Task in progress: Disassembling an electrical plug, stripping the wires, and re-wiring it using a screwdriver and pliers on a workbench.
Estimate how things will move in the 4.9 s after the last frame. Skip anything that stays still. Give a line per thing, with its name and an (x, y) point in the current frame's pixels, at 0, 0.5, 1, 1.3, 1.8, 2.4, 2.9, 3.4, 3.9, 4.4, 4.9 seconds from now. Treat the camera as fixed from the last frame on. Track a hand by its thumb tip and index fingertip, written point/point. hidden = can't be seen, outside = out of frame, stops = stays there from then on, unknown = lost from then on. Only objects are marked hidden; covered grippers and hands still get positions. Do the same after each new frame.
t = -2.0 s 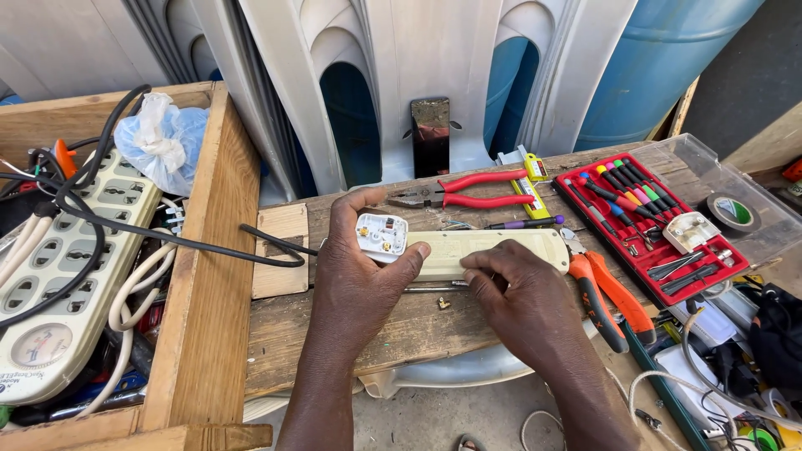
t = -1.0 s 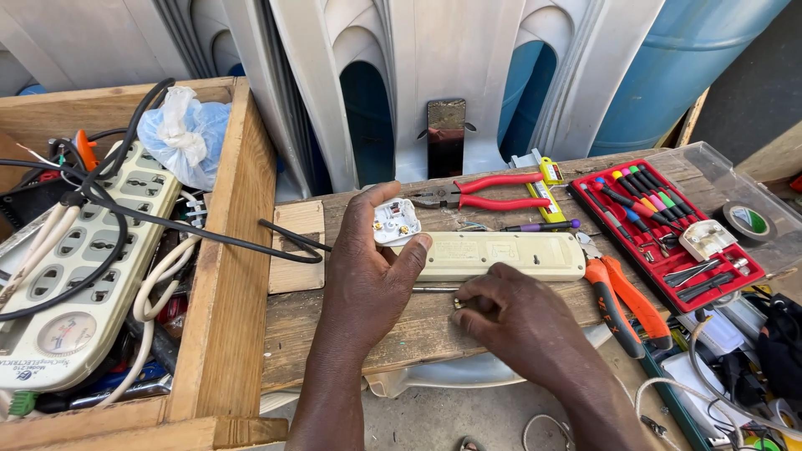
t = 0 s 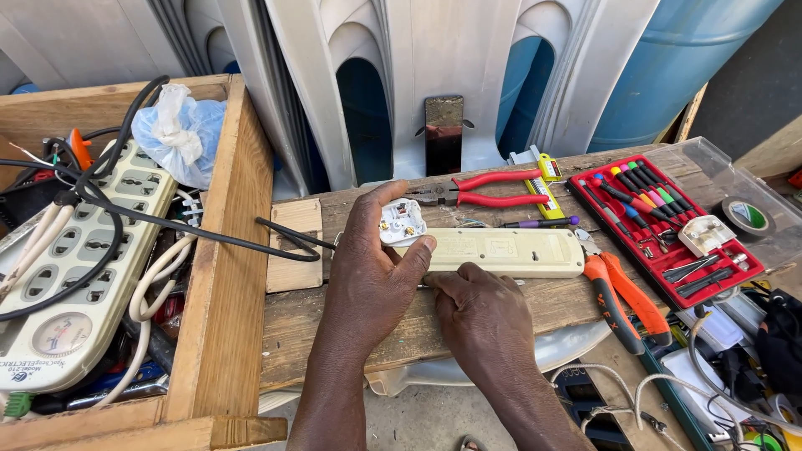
white open plug body: (401, 222) (400, 222) (392, 220) (407, 224) (428, 235) (430, 247) (443, 258) (440, 262) (432, 256) (447, 261) (444, 260)
green-handled screwdriver: (426, 286) (430, 281) (476, 260) (494, 239) (552, 247) (515, 276) (543, 282) (540, 282) (531, 274) (549, 282) (545, 284)
left hand: (426, 242)/(408, 187) (425, 242)/(407, 186) (426, 237)/(407, 188) (440, 242)/(416, 188) (445, 265)/(442, 201) (432, 278)/(444, 227) (451, 283)/(455, 238) (451, 288)/(449, 253) (445, 281)/(441, 244) (458, 286)/(452, 243) (456, 284)/(449, 243)
right hand: (446, 289)/(425, 281) (447, 279)/(441, 276) (487, 261)/(483, 252) (507, 242)/(502, 234) (567, 225)/(590, 211) (517, 284)/(486, 258) (515, 277)/(489, 255) (511, 278)/(485, 260) (498, 271)/(475, 245) (520, 276)/(496, 260) (514, 275)/(494, 258)

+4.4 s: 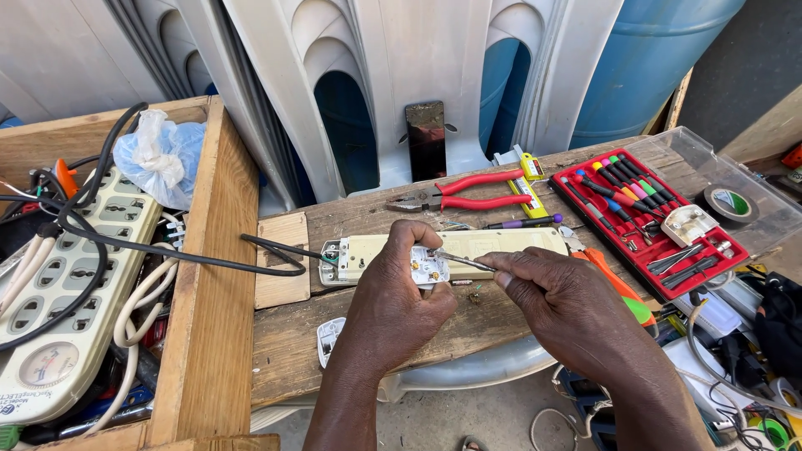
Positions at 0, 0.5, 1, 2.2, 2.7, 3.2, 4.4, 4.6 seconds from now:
white open plug body: (429, 267) (426, 266) (425, 267) (412, 264) (439, 262) (436, 263) (364, 266) (373, 267)
green-handled screwdriver: (533, 282) (529, 284) (535, 286) (533, 283) (572, 289) (561, 291) (490, 282) (495, 273)
left hand: (442, 292)/(434, 249) (439, 289)/(431, 249) (440, 291)/(428, 255) (430, 285)/(418, 257) (445, 290)/(447, 233) (444, 288)/(439, 238) (316, 227)/(378, 244) (329, 227)/(388, 246)
right hand: (503, 278)/(480, 262) (496, 277)/(477, 261) (496, 278)/(475, 263) (486, 275)/(465, 253) (521, 278)/(500, 262) (509, 277)/(490, 260) (436, 302)/(406, 287) (442, 284)/(412, 265)

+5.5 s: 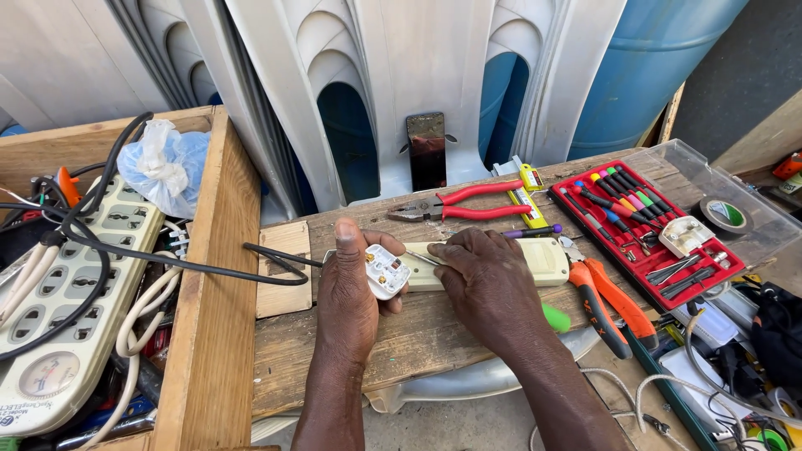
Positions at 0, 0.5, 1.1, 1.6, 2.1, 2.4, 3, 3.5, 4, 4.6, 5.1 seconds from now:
white open plug body: (385, 272) (376, 268) (369, 268) (405, 274) (417, 292) (407, 287) (385, 297) (373, 301) (372, 302) (379, 307) (380, 308)
green-handled screwdriver: (486, 288) (450, 268) (476, 308) (484, 315) stops
orange-handled cutting pliers: (601, 291) (601, 291) (601, 291) (601, 291) (605, 299) (596, 317) (437, 399) (428, 393) (429, 389) (435, 395) (439, 391)
left hand: (339, 229)/(402, 248) (323, 228)/(391, 246) (318, 225)/(392, 250) (364, 232)/(424, 259) (379, 251)/(440, 279) (381, 246)/(430, 275) (371, 257)/(399, 277) (344, 264)/(393, 281) (345, 270)/(393, 285) (363, 277)/(399, 292) (367, 271)/(398, 294)
right hand: (440, 268)/(433, 254) (449, 265)/(437, 258) (420, 306)/(400, 307) (545, 255)/(540, 241) (581, 305)/(610, 269) (576, 334)/(577, 285) (432, 411)/(413, 389) (436, 415)/(403, 395) (444, 408)/(408, 397) (450, 375)/(423, 412) (456, 362)/(415, 386)

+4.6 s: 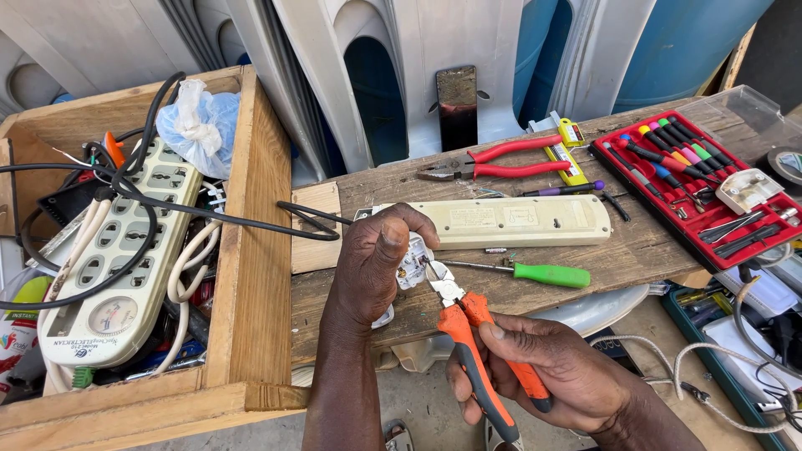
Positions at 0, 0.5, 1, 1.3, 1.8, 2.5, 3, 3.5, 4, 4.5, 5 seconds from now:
white open plug body: (414, 261) (415, 261) (416, 262) (419, 263) (424, 268) (426, 270) (426, 263) (425, 263) (430, 264) (474, 262) (475, 235)
orange-handled cutting pliers: (475, 338) (478, 336) (479, 334) (480, 332) (493, 331) (504, 325) (495, 334) (492, 335) (517, 295) (541, 237) (523, 255)
left hand: (398, 229)/(433, 248) (403, 223)/(433, 250) (406, 221)/(434, 249) (415, 220)/(433, 250) (425, 226)/(438, 248) (427, 228)/(441, 255) (408, 225)/(443, 248) (403, 219)/(444, 249) (417, 206)/(454, 258) (481, 229)/(471, 248) (463, 209)/(499, 225)
right hand: (485, 330)/(458, 364) (491, 318)/(449, 341) (475, 321)/(455, 344) (475, 319)/(444, 332) (488, 320)/(449, 332) (503, 323)/(461, 336) (507, 326)/(458, 359) (505, 322)/(459, 364) (499, 318)/(483, 296) (489, 260)/(499, 243) (471, 265)/(469, 251)

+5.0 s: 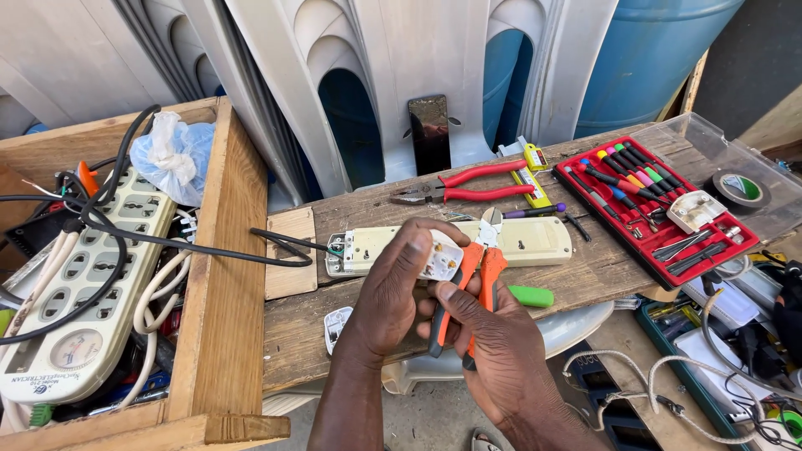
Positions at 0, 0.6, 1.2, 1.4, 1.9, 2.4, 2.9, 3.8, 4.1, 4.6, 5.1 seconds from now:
white open plug body: (440, 257) (390, 256) (393, 263) (394, 264) (392, 268) (389, 270) (387, 272) (383, 252) (382, 247) (380, 241) (377, 250)
orange-handled cutting pliers: (475, 278) (427, 329) (426, 329) (427, 331) (424, 335) (420, 339) (419, 341) (441, 312) (449, 304) stops
left hand: (426, 233)/(464, 246) (335, 209)/(410, 236) (334, 211)/(415, 249) (337, 210)/(416, 252) (338, 209)/(411, 255) (338, 211)/(410, 259) (340, 210)/(407, 263) (322, 207)/(403, 234) (336, 205)/(396, 227) (338, 204)/(387, 222) (326, 204)/(386, 231)
right hand: (441, 285)/(439, 271) (423, 351)/(409, 326) (428, 343)/(411, 328) (427, 340)/(413, 339) (425, 337)/(407, 344) (419, 341)/(407, 354) (419, 341)/(402, 353) (433, 327)/(423, 313) (444, 318)/(434, 318) (450, 314)/(429, 307) (440, 327)/(457, 307)

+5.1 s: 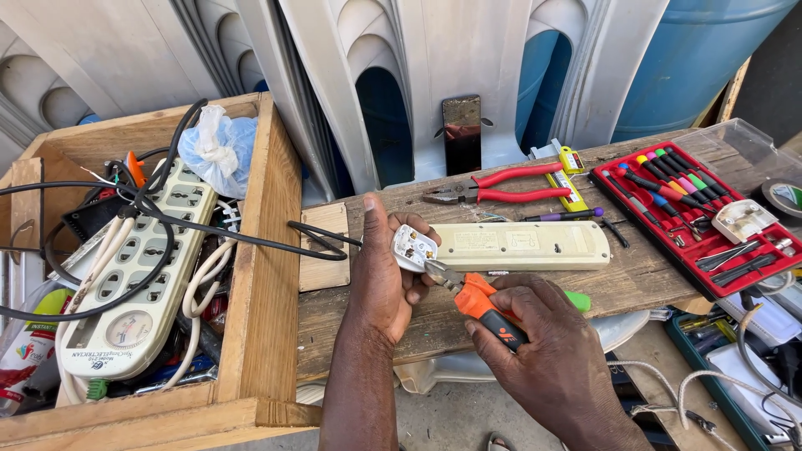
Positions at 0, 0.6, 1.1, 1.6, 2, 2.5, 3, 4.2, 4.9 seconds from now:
left hand: (366, 200)/(423, 229) (377, 199)/(428, 238) (385, 199)/(430, 245) (386, 199)/(430, 245) (387, 198)/(434, 247) (383, 201)/(434, 251) (393, 207)/(436, 251) (382, 203)/(431, 246) (384, 205)/(430, 254)
right hand: (474, 328)/(491, 308) (467, 319)/(483, 300) (468, 321)/(482, 298) (467, 322)/(478, 296) (468, 325)/(477, 303) (465, 327)/(475, 308) (469, 335)/(484, 319) (459, 328)/(473, 306) (458, 327)/(474, 304)

